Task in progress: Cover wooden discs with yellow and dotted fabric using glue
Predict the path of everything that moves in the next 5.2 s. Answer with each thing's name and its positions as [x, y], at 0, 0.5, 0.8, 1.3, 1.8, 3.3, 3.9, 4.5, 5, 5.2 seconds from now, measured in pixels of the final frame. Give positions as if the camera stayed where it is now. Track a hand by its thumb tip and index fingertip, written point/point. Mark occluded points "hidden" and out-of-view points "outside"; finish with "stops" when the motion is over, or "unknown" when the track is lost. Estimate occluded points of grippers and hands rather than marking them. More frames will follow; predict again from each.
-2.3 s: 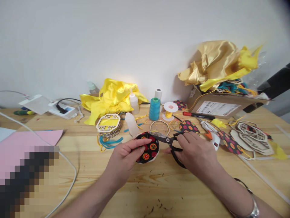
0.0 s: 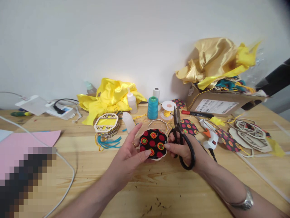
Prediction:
wooden disc covered with black dotted fabric: [153, 145] [153, 149] [159, 171] [160, 169] [156, 169] [146, 154] stops
black scissors: [180, 134] [179, 134] [174, 139] [173, 141] [173, 141] [168, 141] stops
left hand: [152, 149]/[141, 123] [152, 154]/[143, 125] [155, 174]/[151, 133] [158, 162]/[155, 138] [158, 159]/[159, 158] [149, 150]/[148, 137] [149, 151]/[149, 139] stops
right hand: [165, 145]/[171, 142] [165, 141]/[171, 145] [162, 153]/[168, 150] [162, 159]/[168, 153] [160, 156]/[167, 154] [165, 148]/[171, 140] [169, 144]/[176, 142] [169, 145]/[177, 143] [170, 143]/[177, 142] [170, 142]/[177, 144]

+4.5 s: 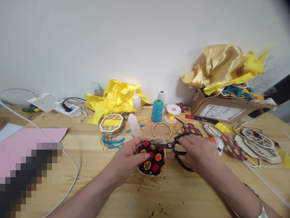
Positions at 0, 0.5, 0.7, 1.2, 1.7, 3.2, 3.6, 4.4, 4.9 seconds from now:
wooden disc covered with black dotted fabric: [151, 158] [150, 158] [150, 157] [150, 156] [151, 158] [152, 159] [156, 165] [158, 163] [159, 159]
black scissors: [173, 145] [172, 146] [172, 146] [172, 146] [172, 146] [178, 140] [176, 144] [177, 144] [179, 141]
left hand: [153, 155]/[153, 141] [153, 154]/[153, 142] [152, 154]/[153, 142] [153, 154]/[153, 143] [154, 154]/[155, 143] [155, 155]/[154, 145] [160, 161]/[159, 150] [151, 144]/[151, 139] [158, 156]/[151, 131]
right hand: [173, 149]/[181, 147] [174, 147]/[181, 147] [174, 146]/[182, 148] [175, 147]/[182, 149] [171, 149]/[179, 146] [173, 143]/[183, 149] [165, 159]/[172, 156] [166, 157]/[173, 155] [167, 154]/[174, 151]

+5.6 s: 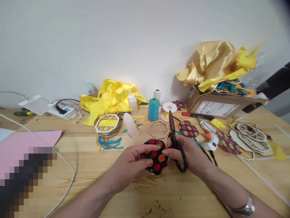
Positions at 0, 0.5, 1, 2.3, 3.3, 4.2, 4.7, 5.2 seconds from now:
wooden disc covered with black dotted fabric: [155, 157] [149, 151] [149, 150] [149, 152] [149, 151] [154, 163] stops
black scissors: [174, 139] [174, 141] [170, 143] [170, 143] [175, 138] [173, 142] [166, 149] [163, 154]
left hand: [155, 162]/[159, 148] [149, 156]/[153, 141] [149, 155]/[154, 142] [149, 156]/[154, 144] [148, 155]/[152, 142] [154, 169]/[164, 154] [154, 170]/[166, 156] [156, 169]/[169, 159]
right hand: [162, 153]/[169, 149] [166, 156]/[176, 150] [167, 156]/[176, 151] [167, 153]/[181, 151] [169, 143]/[182, 147] [167, 149]/[169, 147] [170, 152]/[172, 155] [175, 159]/[169, 157]

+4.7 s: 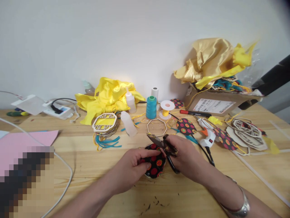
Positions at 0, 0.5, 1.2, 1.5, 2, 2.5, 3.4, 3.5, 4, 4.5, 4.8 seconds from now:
wooden disc covered with black dotted fabric: [152, 161] [151, 162] [153, 161] [154, 162] [154, 163] [154, 163] [151, 156] [151, 156] [151, 156] [152, 158] [151, 155]
black scissors: [164, 147] [161, 151] [178, 134] [169, 145] [165, 150] [170, 145] [171, 140] [171, 140] [177, 133] [166, 145] [172, 138]
left hand: [152, 167]/[164, 153] [154, 167]/[167, 157] [154, 167]/[163, 151] [155, 169]/[166, 153] [156, 168]/[164, 153] [155, 168]/[166, 153] [152, 160]/[159, 146] [152, 160]/[159, 146] [152, 162]/[159, 147] [152, 162]/[161, 149] [152, 160]/[158, 145]
right hand: [168, 149]/[170, 152] [173, 156]/[167, 154] [168, 139]/[170, 140] [165, 148]/[166, 149] [174, 153]/[172, 153] [168, 147]/[166, 148] [162, 147]/[166, 148] [162, 147]/[166, 148] [168, 140]/[170, 140] [168, 148]/[170, 150] [170, 142]/[170, 143]

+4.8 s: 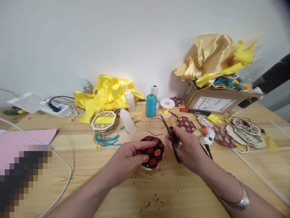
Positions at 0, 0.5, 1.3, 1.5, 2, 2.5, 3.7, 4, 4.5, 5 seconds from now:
wooden disc covered with black dotted fabric: [150, 153] [149, 150] [150, 151] [148, 148] [149, 148] [151, 143] [155, 145] stops
black scissors: [172, 136] [177, 132] [173, 134] [176, 130] [171, 136] [174, 134] [178, 129] stops
left hand: [151, 158]/[157, 143] [150, 154]/[154, 141] [150, 155]/[155, 141] [149, 152]/[153, 138] [150, 152]/[153, 139] [149, 146]/[145, 124] [149, 142]/[155, 145] [152, 144]/[154, 148] [154, 148]/[156, 149] [157, 151]/[155, 144]
right hand: [169, 140]/[170, 141] [166, 137]/[168, 137] [168, 139]/[168, 141] [169, 136]/[172, 137] [158, 151]/[162, 151] [159, 148]/[166, 146] [162, 139]/[169, 138] [162, 139]/[169, 138] [162, 139]/[168, 138] [161, 141]/[168, 139]

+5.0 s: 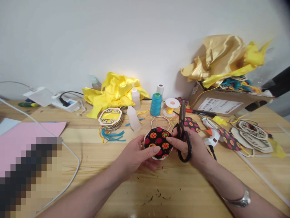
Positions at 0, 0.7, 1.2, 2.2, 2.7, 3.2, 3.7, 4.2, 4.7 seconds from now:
wooden disc covered with black dotted fabric: [159, 144] [157, 146] [157, 145] [158, 146] [162, 154] [161, 151] [160, 160] [160, 153] [160, 154]
black scissors: [182, 128] [180, 130] [181, 130] [183, 127] [179, 132] [180, 131] [177, 134] [180, 131] [178, 132]
left hand: [162, 147]/[160, 142] [164, 157]/[162, 143] [163, 155]/[163, 144] [159, 148]/[161, 144] [161, 152]/[161, 141] [160, 150]/[161, 144] [161, 155]/[162, 151] [160, 153]/[157, 134] [160, 155]/[159, 130]
right hand: [166, 139]/[172, 137] [165, 141]/[171, 139] [165, 140]/[171, 139] [167, 136]/[173, 136] [165, 142]/[170, 142] [165, 140]/[170, 139] [164, 145]/[169, 143] [166, 141]/[171, 140] [165, 143]/[170, 140]

